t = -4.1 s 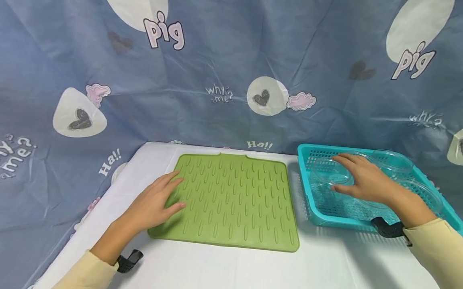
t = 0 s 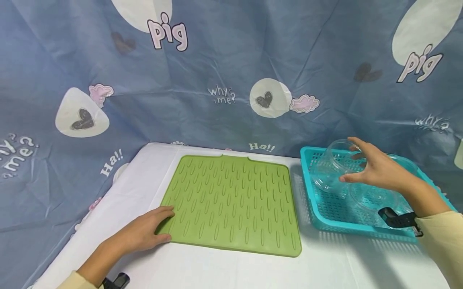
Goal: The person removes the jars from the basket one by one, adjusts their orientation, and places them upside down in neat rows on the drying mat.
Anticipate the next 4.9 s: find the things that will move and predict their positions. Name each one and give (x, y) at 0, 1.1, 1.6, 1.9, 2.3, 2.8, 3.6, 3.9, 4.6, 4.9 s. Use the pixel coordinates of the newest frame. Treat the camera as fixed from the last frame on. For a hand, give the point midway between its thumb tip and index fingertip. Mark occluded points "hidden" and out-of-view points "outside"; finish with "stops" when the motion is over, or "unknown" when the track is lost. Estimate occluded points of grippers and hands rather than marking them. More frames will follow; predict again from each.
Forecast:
clear plastic jar: (337, 167) (341, 161) (341, 153) (337, 147) (325, 139) (306, 133) (259, 154) (243, 166) (238, 180) (241, 183)
right hand: (338, 156) (343, 153) (343, 143) (338, 137) (322, 129) (302, 125) (249, 147) (232, 160) (230, 178) (232, 181)

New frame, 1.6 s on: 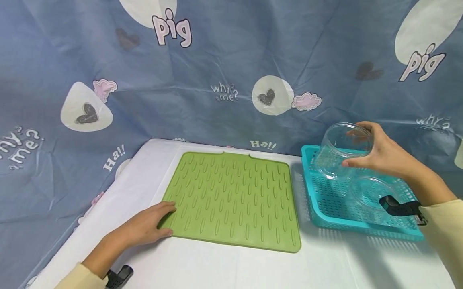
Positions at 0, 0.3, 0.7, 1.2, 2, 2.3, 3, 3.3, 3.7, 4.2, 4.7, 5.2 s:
clear plastic jar: (342, 151) (338, 145) (327, 137) (308, 131) (261, 151) (245, 163) (240, 176) (243, 179) (247, 181) (247, 180) (242, 182) (242, 180)
right hand: (344, 142) (339, 135) (324, 127) (304, 122) (251, 144) (235, 157) (232, 174) (234, 177) (239, 177) (240, 180) (234, 181) (235, 178)

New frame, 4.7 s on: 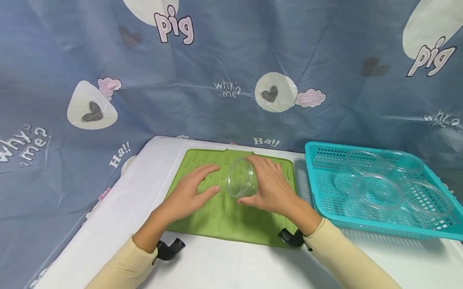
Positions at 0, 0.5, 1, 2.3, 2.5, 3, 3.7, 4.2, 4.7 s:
clear plastic jar: (245, 179) (244, 177) (244, 177) (246, 184) (247, 186) (248, 194) (251, 192) (254, 184) (267, 164)
left hand: (214, 178) (229, 173) (239, 173) (239, 183) (236, 182) (230, 187) (225, 181) (206, 189) (172, 214)
right hand: (236, 178) (237, 176) (238, 176) (242, 186) (248, 189) (255, 198) (260, 192) (265, 183) (278, 160)

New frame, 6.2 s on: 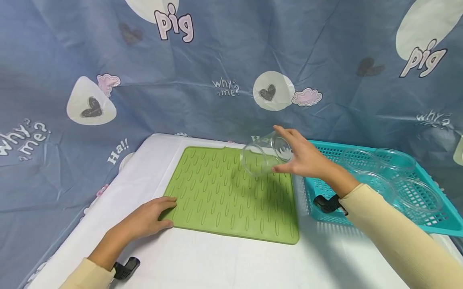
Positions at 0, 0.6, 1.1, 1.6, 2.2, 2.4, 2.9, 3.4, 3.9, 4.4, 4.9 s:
clear plastic jar: (266, 156) (254, 150) (250, 154) (250, 154) (245, 154) (246, 154) (263, 155) (271, 156) (270, 157) (259, 155) (230, 152)
right hand: (267, 147) (255, 144) (248, 145) (249, 144) (244, 143) (245, 142) (262, 142) (271, 144) (269, 145) (257, 143) (228, 140)

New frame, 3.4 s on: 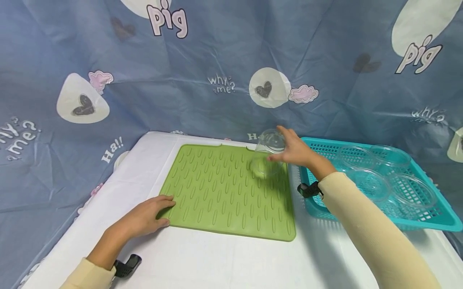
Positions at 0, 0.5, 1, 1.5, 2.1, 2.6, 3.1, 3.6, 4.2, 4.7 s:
clear plastic jar: (268, 154) (266, 155) (255, 153) (226, 150) (213, 146) (201, 147) (195, 149) stops
right hand: (267, 142) (266, 143) (254, 141) (224, 138) (211, 134) (200, 134) (194, 138) (196, 146) (197, 146) (237, 142)

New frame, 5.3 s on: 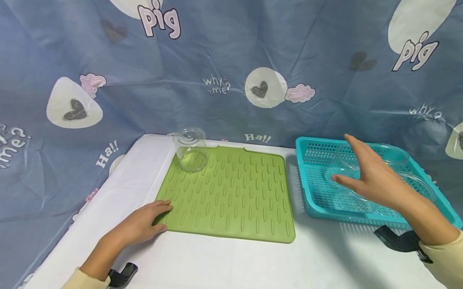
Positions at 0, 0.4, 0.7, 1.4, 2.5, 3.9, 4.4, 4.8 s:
clear plastic jar: (360, 191) (360, 191) (360, 191) (361, 192) (387, 181) (311, 158) (273, 173) (270, 175)
right hand: (331, 156) (365, 168) (366, 175) (361, 187) (391, 173) (309, 147) (268, 165) (265, 169)

